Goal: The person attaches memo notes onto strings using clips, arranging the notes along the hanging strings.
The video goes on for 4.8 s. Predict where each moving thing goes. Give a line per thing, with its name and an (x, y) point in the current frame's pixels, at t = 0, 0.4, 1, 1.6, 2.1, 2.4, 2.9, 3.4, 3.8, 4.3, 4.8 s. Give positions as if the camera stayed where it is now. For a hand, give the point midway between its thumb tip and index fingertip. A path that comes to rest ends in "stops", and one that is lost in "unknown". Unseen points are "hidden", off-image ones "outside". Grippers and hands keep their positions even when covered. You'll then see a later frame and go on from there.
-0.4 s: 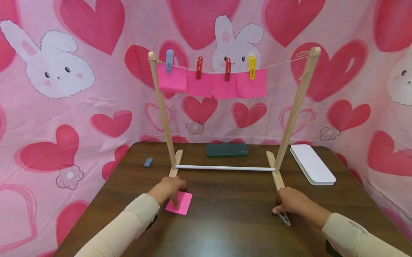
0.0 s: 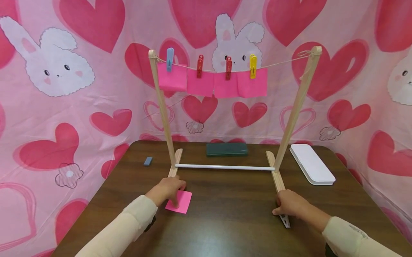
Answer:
pink memo note: (180, 201) (182, 199) (195, 199) (206, 198) (215, 193) (227, 179) (238, 161) (258, 126) (271, 107) (278, 90) (279, 83)
gray clothespin: (285, 219) (285, 220) (286, 221) (285, 222) (283, 216) (281, 203) (285, 168) (288, 134) (299, 93) (296, 57) (288, 53)
left hand: (179, 202) (182, 201) (194, 198) (204, 197) (213, 191) (224, 174) (234, 159) (254, 129) (266, 108) (274, 91) (274, 86)
right hand: (279, 214) (280, 215) (281, 216) (282, 217) (280, 213) (278, 202) (285, 166) (290, 128) (299, 85) (297, 46) (289, 41)

